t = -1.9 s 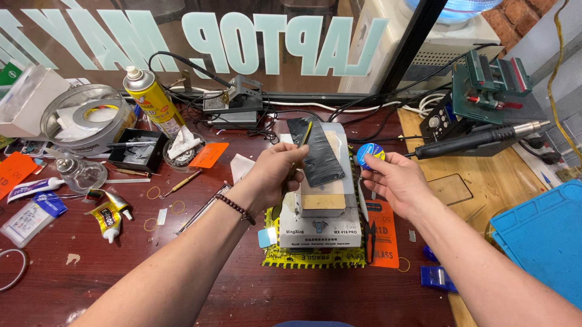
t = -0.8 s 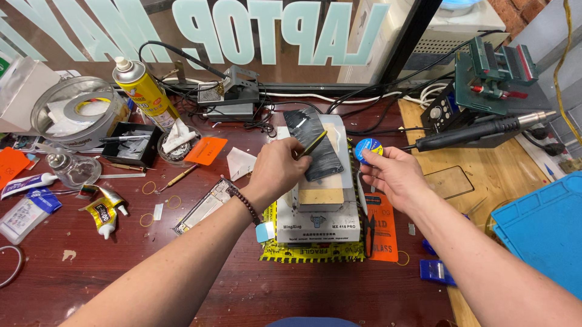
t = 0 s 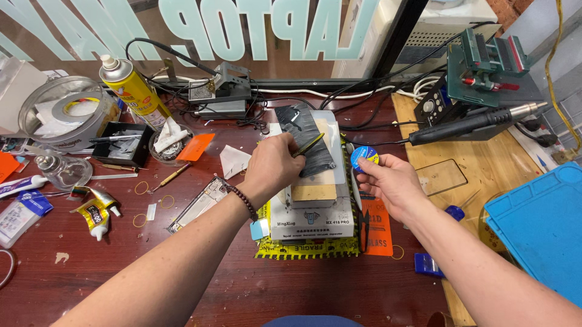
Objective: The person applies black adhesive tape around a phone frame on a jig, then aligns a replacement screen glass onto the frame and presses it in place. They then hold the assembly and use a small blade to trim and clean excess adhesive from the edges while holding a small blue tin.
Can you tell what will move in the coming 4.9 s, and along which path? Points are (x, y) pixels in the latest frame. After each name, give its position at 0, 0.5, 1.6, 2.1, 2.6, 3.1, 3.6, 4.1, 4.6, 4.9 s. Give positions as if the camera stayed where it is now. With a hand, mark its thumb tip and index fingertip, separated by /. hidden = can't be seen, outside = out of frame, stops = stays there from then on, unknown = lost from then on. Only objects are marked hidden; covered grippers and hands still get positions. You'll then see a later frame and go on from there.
round blue and yellow tin: (365, 158) (366, 163) (369, 167) (371, 157) (369, 156) (370, 154) (365, 140) (361, 136) (354, 96) (336, 107)
black and green toothbrush: (295, 156) (295, 157) (296, 157) (296, 157) (297, 158) (297, 157) (297, 155) (296, 152) (276, 145) (261, 137)
left hand: (299, 159)/(294, 153) (301, 160)/(293, 154) (299, 161)/(292, 153) (299, 161)/(292, 153) (299, 163)/(292, 153) (299, 162)/(291, 152) (301, 158)/(294, 153) (301, 155)/(294, 150) (274, 115)/(285, 124) (257, 103)/(264, 113)
right hand: (362, 161)/(364, 164) (365, 164)/(365, 167) (368, 169)/(368, 172) (369, 159)/(373, 163) (366, 158)/(369, 162) (367, 156)/(371, 161) (362, 143)/(366, 146) (358, 137)/(360, 140) (355, 96)/(359, 95) (336, 106)/(339, 104)

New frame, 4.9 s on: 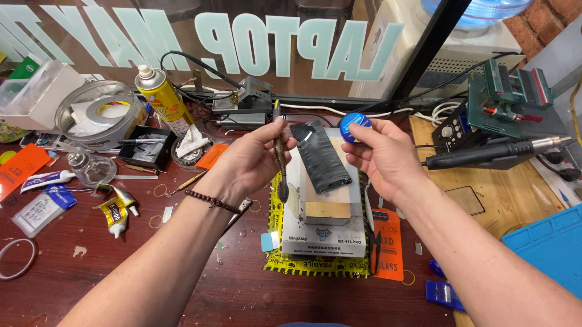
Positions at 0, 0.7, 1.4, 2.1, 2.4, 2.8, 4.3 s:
round blue and yellow tin: (356, 127) (270, 144) (269, 166) (280, 155) (284, 155) (284, 152) (261, 149)
black and green toothbrush: (280, 151) (240, 170) (243, 192) (257, 180) (259, 178) (260, 176) (239, 173)
black phone screen with copper back: (320, 157) (320, 157) (319, 153) (331, 159) (329, 165) (328, 162) (322, 159)
left hand: (280, 119)/(285, 128) (262, 142)/(259, 153) (264, 164)/(260, 174) (274, 151)/(277, 167) (277, 151)/(279, 168) (277, 148)/(279, 166) (255, 147)/(254, 157)
right hand: (357, 127)/(359, 124) (273, 143)/(272, 137) (302, 149)/(324, 134) (345, 142)/(345, 142) (339, 150)/(340, 151) (339, 146)/(338, 146) (339, 176)/(328, 167)

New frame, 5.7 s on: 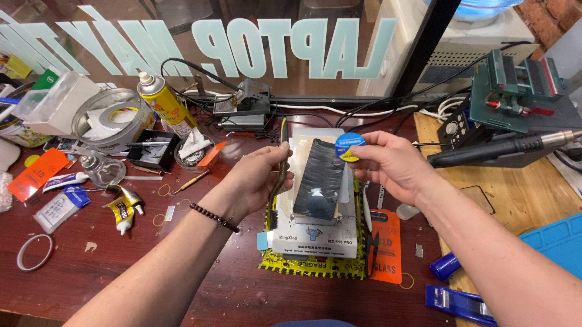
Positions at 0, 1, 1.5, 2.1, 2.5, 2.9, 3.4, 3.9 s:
round blue and yellow tin: (350, 146) (341, 129) (341, 128) (338, 126) (336, 127) (334, 126) (335, 124) (340, 122)
black and green toothbrush: (282, 165) (289, 169) (288, 169) (294, 171) stops
left hand: (284, 145)/(287, 156) (302, 156)/(290, 156) (302, 159)/(289, 157) (303, 164)/(295, 159) (310, 168)/(318, 152) (310, 170)/(320, 152) (312, 170)/(319, 154) (307, 166)/(319, 153)
right hand: (355, 147)/(353, 143) (341, 135)/(347, 126) (340, 134)/(347, 124) (337, 131)/(343, 121) (335, 132)/(342, 121) (334, 134)/(341, 124) (334, 129)/(333, 116) (339, 124)/(339, 117)

